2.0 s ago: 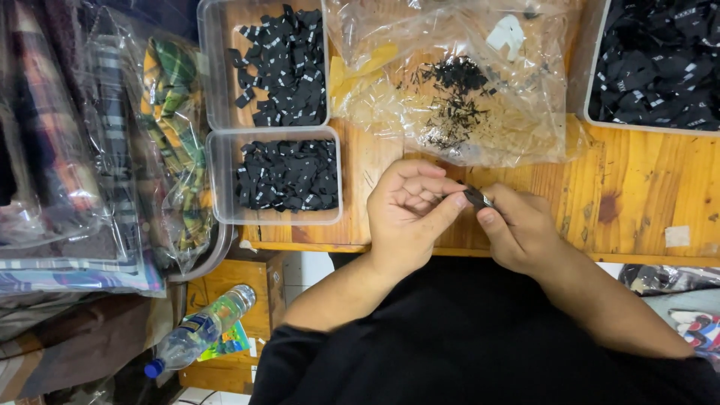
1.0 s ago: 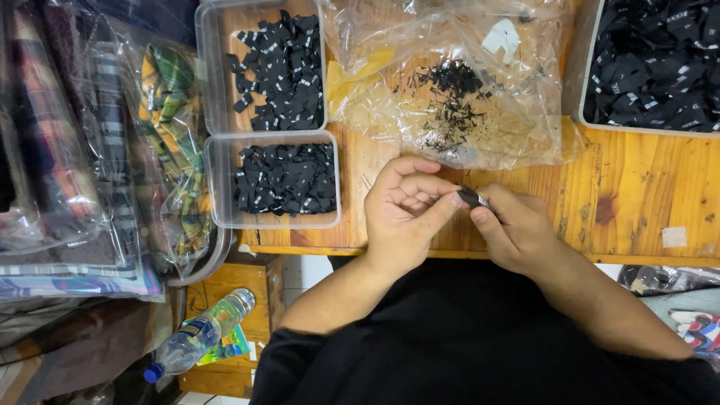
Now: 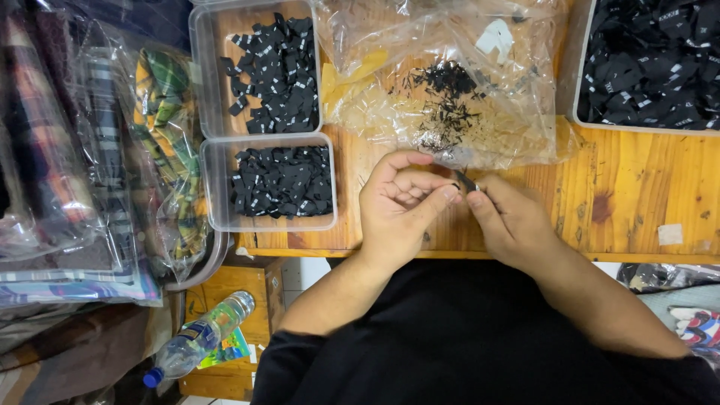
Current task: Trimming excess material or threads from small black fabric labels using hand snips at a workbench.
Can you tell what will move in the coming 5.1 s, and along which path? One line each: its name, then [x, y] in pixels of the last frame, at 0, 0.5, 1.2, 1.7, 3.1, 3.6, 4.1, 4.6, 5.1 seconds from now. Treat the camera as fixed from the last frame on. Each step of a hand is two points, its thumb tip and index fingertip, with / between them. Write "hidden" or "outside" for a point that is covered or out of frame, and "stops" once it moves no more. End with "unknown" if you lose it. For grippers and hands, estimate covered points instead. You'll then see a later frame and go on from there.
black thread snips: [472, 187] [484, 184] [499, 194] [500, 194] [509, 191] [507, 190] [511, 190] [491, 195] [474, 195]
small black fabric label: [456, 186] [448, 178] [460, 193] [457, 192] [471, 195] [471, 196] [469, 192] [454, 184] [450, 185]
left hand: [453, 190]/[431, 157] [426, 177]/[425, 159] [459, 206]/[450, 170] [455, 198]/[447, 167] [470, 198]/[469, 193] [466, 199]/[466, 196] [470, 198]/[471, 186] [451, 187]/[455, 182] [445, 186]/[448, 178]
right hand: [477, 190]/[470, 209] [486, 185]/[468, 202] [473, 191]/[473, 176] [473, 193]/[473, 190] [480, 194]/[478, 191] [477, 194]/[476, 191] [484, 188]/[479, 184] [480, 197]/[462, 194] [478, 200]/[468, 212]

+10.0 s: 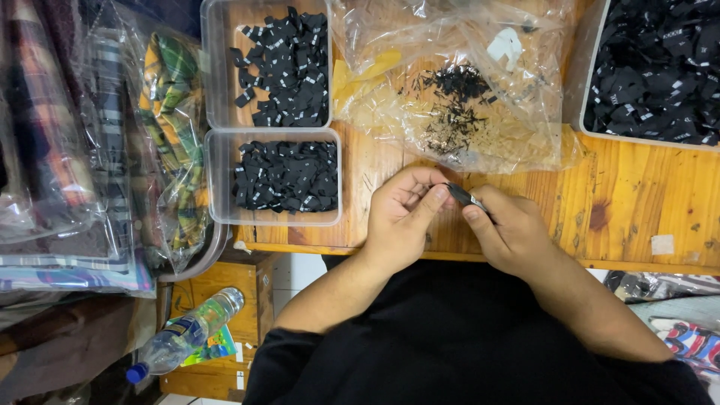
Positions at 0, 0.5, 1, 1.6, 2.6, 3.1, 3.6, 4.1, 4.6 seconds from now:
black thread snips: [469, 199] [469, 199] [472, 196] [475, 198] [480, 193] [492, 189] [487, 194] [521, 193] [533, 195]
small black fabric label: [442, 185] [442, 185] [447, 183] [451, 184] [456, 178] [452, 163] [444, 196] [444, 196] [457, 198]
left hand: [444, 187]/[447, 182] [444, 187]/[447, 181] [445, 187]/[448, 178] [453, 187]/[459, 186] [453, 180]/[457, 172] [435, 178]/[454, 156] [316, 145]/[318, 136] [416, 200]/[418, 192] [457, 203]/[452, 194]
right hand: [470, 205]/[466, 216] [470, 204]/[467, 216] [477, 199]/[469, 216] [474, 203]/[469, 215] [480, 195]/[474, 208] [492, 193]/[478, 204] [484, 200]/[475, 208] [526, 198]/[500, 205] [542, 203]/[511, 210]

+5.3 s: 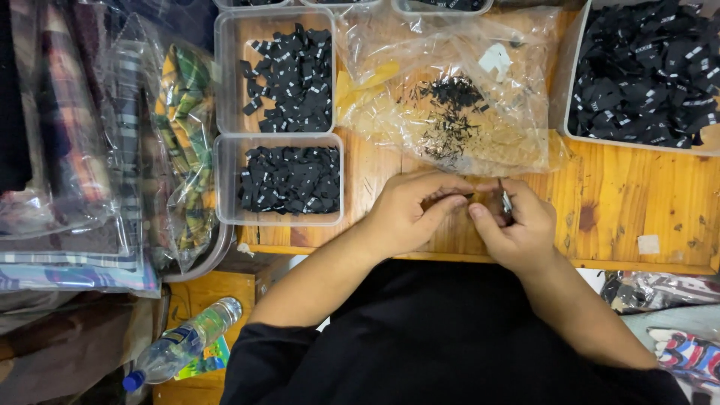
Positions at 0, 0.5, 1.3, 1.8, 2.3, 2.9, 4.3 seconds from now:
black thread snips: [505, 201] [496, 202] [492, 203] [482, 201] [480, 199] [472, 198] [474, 200]
small black fabric label: [468, 196] [464, 195] [465, 191] [446, 171] [445, 169] [449, 182] [454, 187]
left hand: [463, 195]/[471, 186] [461, 199]/[468, 183] [456, 188]/[461, 183] [440, 176]/[444, 166] [438, 174]/[440, 161] [445, 183]/[447, 177] [452, 189]/[454, 192]
right hand: [474, 201]/[481, 188] [474, 195]/[476, 191] [470, 195]/[471, 190] [464, 198]/[461, 193] [457, 199]/[461, 189] [475, 202]/[467, 208] [472, 205]/[470, 215]

